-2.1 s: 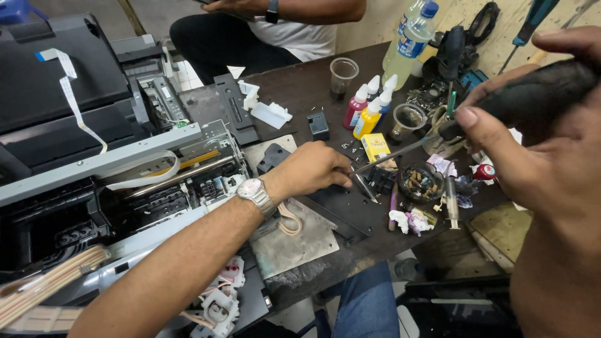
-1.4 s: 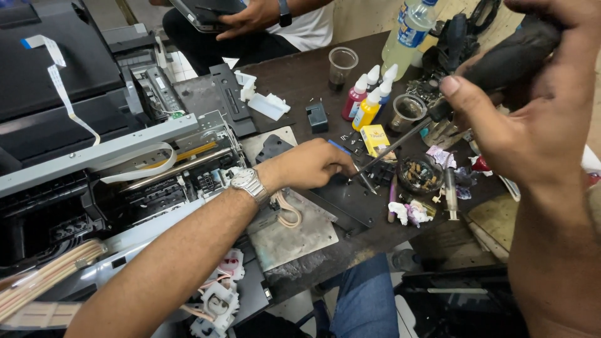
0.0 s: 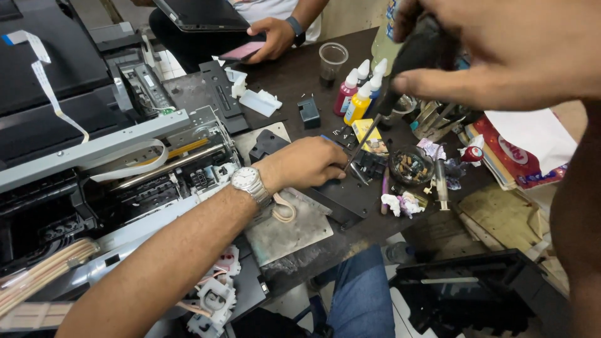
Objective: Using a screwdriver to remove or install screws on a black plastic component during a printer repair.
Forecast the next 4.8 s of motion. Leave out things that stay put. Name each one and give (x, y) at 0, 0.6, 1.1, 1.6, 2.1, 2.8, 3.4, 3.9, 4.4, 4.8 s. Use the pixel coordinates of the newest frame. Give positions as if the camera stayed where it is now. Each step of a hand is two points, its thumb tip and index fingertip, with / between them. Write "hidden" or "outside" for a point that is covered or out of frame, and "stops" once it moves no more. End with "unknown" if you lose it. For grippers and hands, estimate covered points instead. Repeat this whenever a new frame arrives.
black-handled screwdriver: (391, 99) (380, 103) (388, 96) (398, 83) (382, 85) (358, 89) (363, 93) (360, 92) (343, 88) (345, 91)
long black plastic plate with screw holes: (315, 189) (315, 187) (314, 188) (315, 183) (309, 179) stops
left hand: (343, 175)/(332, 174) (341, 176)/(335, 174) (341, 170)/(331, 175) (341, 161)/(348, 161) (325, 160)/(323, 164) (321, 166)/(317, 168) (320, 169)/(313, 164) (319, 167)/(314, 163) (320, 164)/(320, 159) (313, 166)/(317, 163)
right hand: (392, 86)/(426, 48) (394, 101)/(379, 64) (396, 89)/(399, 51) (400, 70)/(404, 37) unknown

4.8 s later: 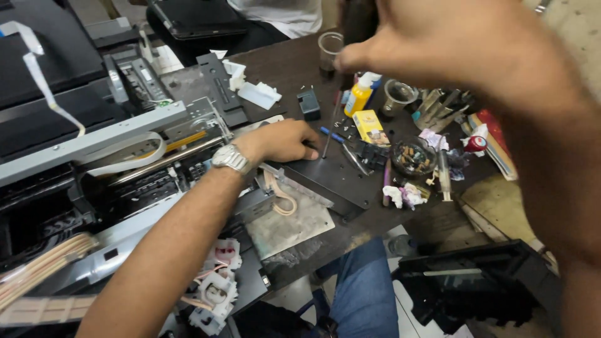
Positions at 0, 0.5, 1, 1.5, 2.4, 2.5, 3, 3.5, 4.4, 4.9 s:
black-handled screwdriver: (347, 75) (485, 106) (452, 149) (449, 141) (443, 81) (443, 81) (448, 80) (453, 77) (408, 53) (369, 50)
left hand: (315, 156)/(319, 154) (318, 158)/(325, 154) (318, 162)/(324, 157) (323, 156)/(327, 155) (323, 143)/(329, 129) (325, 140)/(327, 130) (330, 133)/(318, 131) (329, 130)/(325, 127) (320, 140)/(318, 136) (303, 143)/(314, 148)
right hand: (332, 68)/(371, 58) (498, 75)/(526, 66) (442, 141)/(479, 120) (440, 133)/(475, 110) (487, 50)/(490, 24) (484, 48)/(488, 31) (490, 50)/(494, 31) (499, 43)/(487, 39) (424, 51)/(414, 32) (368, 30)/outside

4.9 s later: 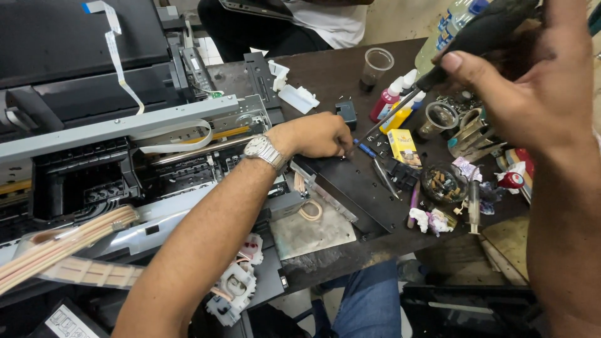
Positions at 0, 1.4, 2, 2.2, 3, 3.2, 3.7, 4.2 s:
black-handled screwdriver: (439, 73) (387, 87) (388, 91) (391, 93) (504, 136) (477, 149) (458, 147) (518, 100)
long black plastic plate with screw holes: (340, 176) (342, 176) (342, 177) (343, 175) (346, 185) (347, 185) (354, 179) (345, 178)
left hand: (341, 152)/(350, 158) (340, 158)/(348, 156) (335, 159)/(349, 157) (335, 158)/(351, 155) (321, 186)/(369, 175) (323, 199)/(368, 182) (359, 206)/(378, 169) (346, 138)/(371, 121)
right hand: (442, 53)/outside (381, 74)/(399, 48) (376, 86)/(456, 82) (385, 82)/(467, 89) (495, 131)/(537, 99) (470, 145)/(502, 119) (453, 142)/(479, 120) (555, 70)/outside

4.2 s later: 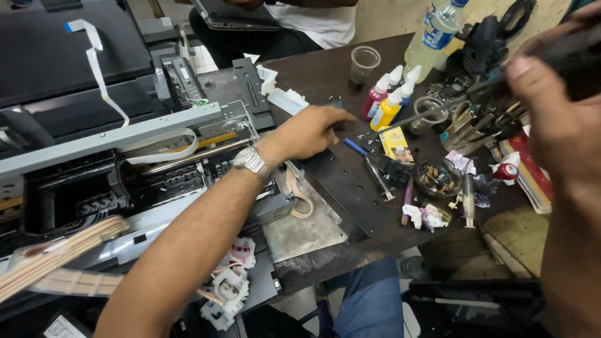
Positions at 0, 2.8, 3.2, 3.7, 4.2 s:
black-handled screwdriver: (488, 92) (509, 35) (405, 55) (372, 62) (347, 63)
left hand: (330, 138)/(355, 120) (340, 99)/(338, 102) (308, 132)/(321, 141) (306, 134)/(307, 145) (313, 147)/(320, 140)
right hand: (521, 60)/(566, 19) (567, 50)/(536, 13) (415, 25)/(434, 18) (371, 41)/(393, 14) (358, 64)/(347, 37)

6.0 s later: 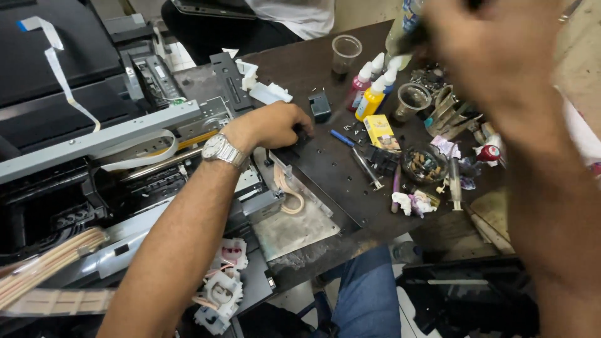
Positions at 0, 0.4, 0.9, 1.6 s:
black-handled screwdriver: hidden (468, 144) (460, 150) (452, 154)
long black plastic plate with screw holes: (317, 170) (324, 175) (319, 182) (316, 185)
left hand: (287, 136)/(313, 137) (322, 209)/(357, 168) (304, 211)/(343, 180) (300, 210)/(342, 187)

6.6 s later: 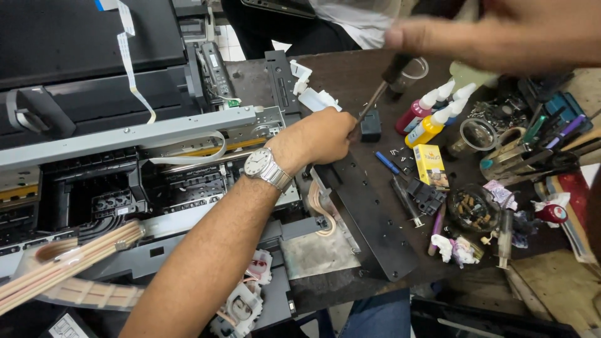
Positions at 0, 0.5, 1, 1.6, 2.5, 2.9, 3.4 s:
black-handled screwdriver: hidden (393, 71) (381, 71) (451, 130) (539, 204) (518, 195) (529, 203)
left hand: (339, 139)/(345, 145) (329, 139)/(342, 142) (331, 135)/(339, 140) (325, 137)/(344, 141) (324, 146)/(350, 161) stops

